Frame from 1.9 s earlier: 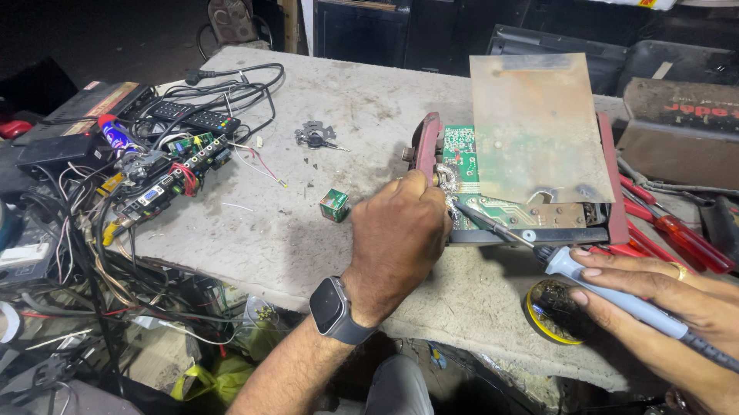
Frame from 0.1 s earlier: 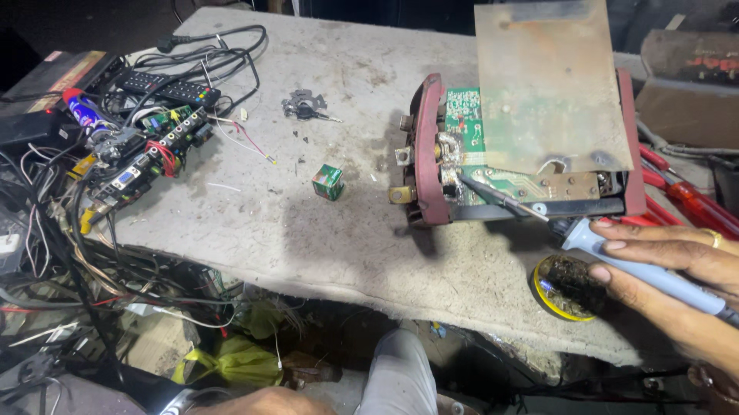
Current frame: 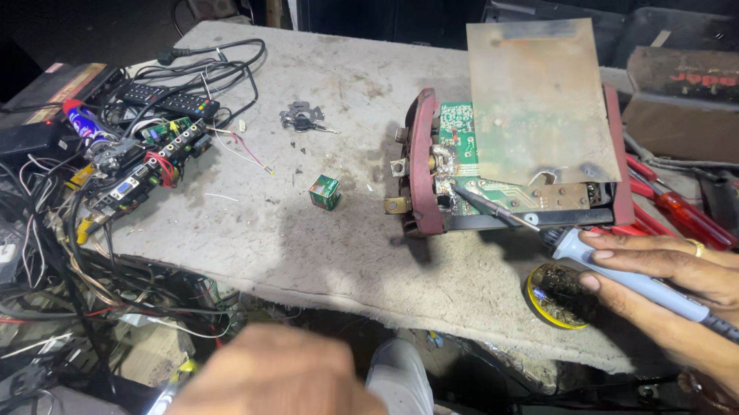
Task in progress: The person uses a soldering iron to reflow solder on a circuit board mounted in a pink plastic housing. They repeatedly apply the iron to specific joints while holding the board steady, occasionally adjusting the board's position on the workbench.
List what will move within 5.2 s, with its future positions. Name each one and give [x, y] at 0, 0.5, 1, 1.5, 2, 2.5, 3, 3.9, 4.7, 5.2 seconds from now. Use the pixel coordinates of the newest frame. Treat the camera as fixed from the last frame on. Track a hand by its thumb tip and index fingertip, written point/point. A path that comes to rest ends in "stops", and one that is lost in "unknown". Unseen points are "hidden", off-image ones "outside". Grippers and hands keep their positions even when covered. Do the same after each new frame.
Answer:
light blue soldering iron: [589, 255] [596, 244] [592, 245] [592, 245] [591, 247] [587, 255] [584, 255] [582, 254] [583, 234] [576, 245]
right hand: [589, 290]/[592, 259] [599, 274]/[602, 249] [597, 273]/[599, 249] [593, 271]/[599, 245] [592, 272]/[598, 248] [590, 287]/[590, 258] [589, 295]/[585, 264] [589, 294]/[583, 265] [578, 256]/[587, 236] [577, 275]/[580, 248]

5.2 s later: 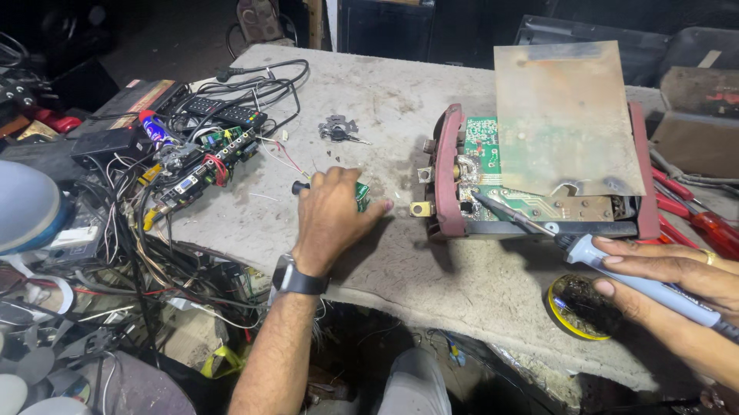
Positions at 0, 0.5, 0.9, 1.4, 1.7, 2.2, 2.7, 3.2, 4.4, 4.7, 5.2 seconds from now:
light blue soldering iron: [603, 261] [606, 258] [607, 261] [611, 262] [610, 260] [610, 261] [614, 258] [615, 254] stops
left hand: [377, 199]/[355, 173] [415, 292]/[418, 282] [478, 380]/[480, 385] unknown
right hand: [603, 290]/[606, 263] [610, 289]/[607, 261] [609, 293]/[615, 260] [609, 292]/[615, 255] [622, 300]/[612, 265] [623, 301]/[618, 269] [620, 293]/[627, 259] [616, 278]/[623, 247] stops

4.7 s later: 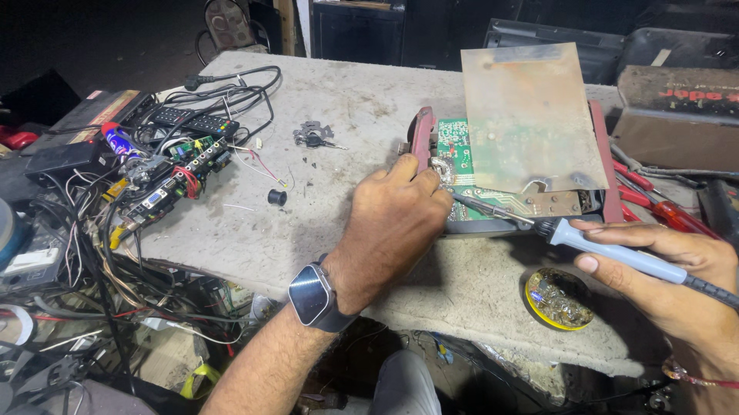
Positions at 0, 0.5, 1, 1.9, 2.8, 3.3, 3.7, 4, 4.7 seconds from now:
left hand: [427, 203]/[427, 206] [435, 202]/[440, 200] [468, 216]/[452, 218] unknown

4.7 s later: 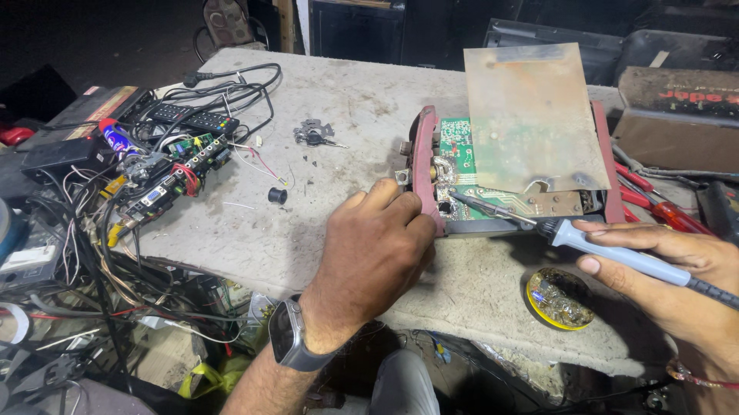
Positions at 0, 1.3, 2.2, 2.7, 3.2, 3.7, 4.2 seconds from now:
left hand: [426, 241]/[416, 240] [433, 208]/[430, 210] [451, 205]/[450, 207] unknown

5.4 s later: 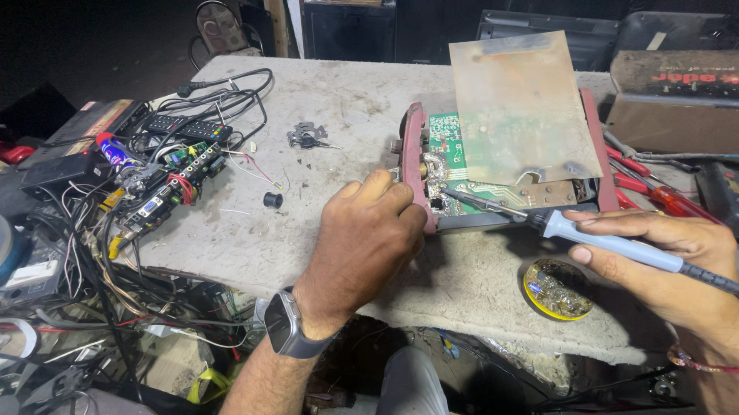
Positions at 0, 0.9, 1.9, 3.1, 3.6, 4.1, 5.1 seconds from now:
left hand: [418, 231]/[409, 230] [424, 210]/[422, 207] [439, 192]/[439, 194] outside [387, 355]/[368, 331] [407, 249]/[400, 248] [434, 219]/[423, 219]

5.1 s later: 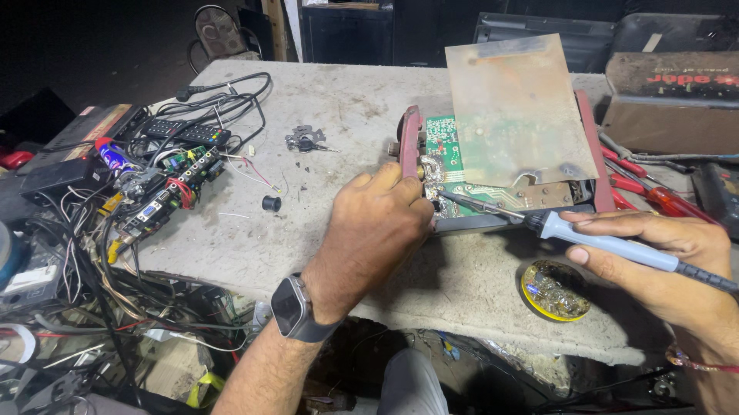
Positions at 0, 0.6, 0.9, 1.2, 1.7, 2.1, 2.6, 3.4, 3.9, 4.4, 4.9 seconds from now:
light blue soldering iron: [572, 233] [571, 233] [571, 232] [574, 231] [577, 231] [596, 225] [596, 234] [592, 234] [586, 237] [580, 242] [585, 226]
small green box: hidden hidden hidden hidden [308, 196] [315, 209] stops
left hand: [424, 220]/[413, 220] [425, 197]/[424, 199] [429, 192]/[429, 195] [425, 190]/[425, 190] [331, 185]/[319, 169] [326, 211]/[315, 189] [329, 220]/[314, 189] [339, 218]/[308, 189] stops
right hand: [578, 258]/[577, 229] [578, 259]/[578, 230] [579, 258]/[576, 230] [582, 257]/[580, 230] [583, 254]/[585, 227] [599, 243]/[608, 223] [600, 253]/[606, 232] [596, 257]/[600, 238] [598, 269]/[592, 244] [593, 277]/[586, 250] [596, 248]/[598, 227]

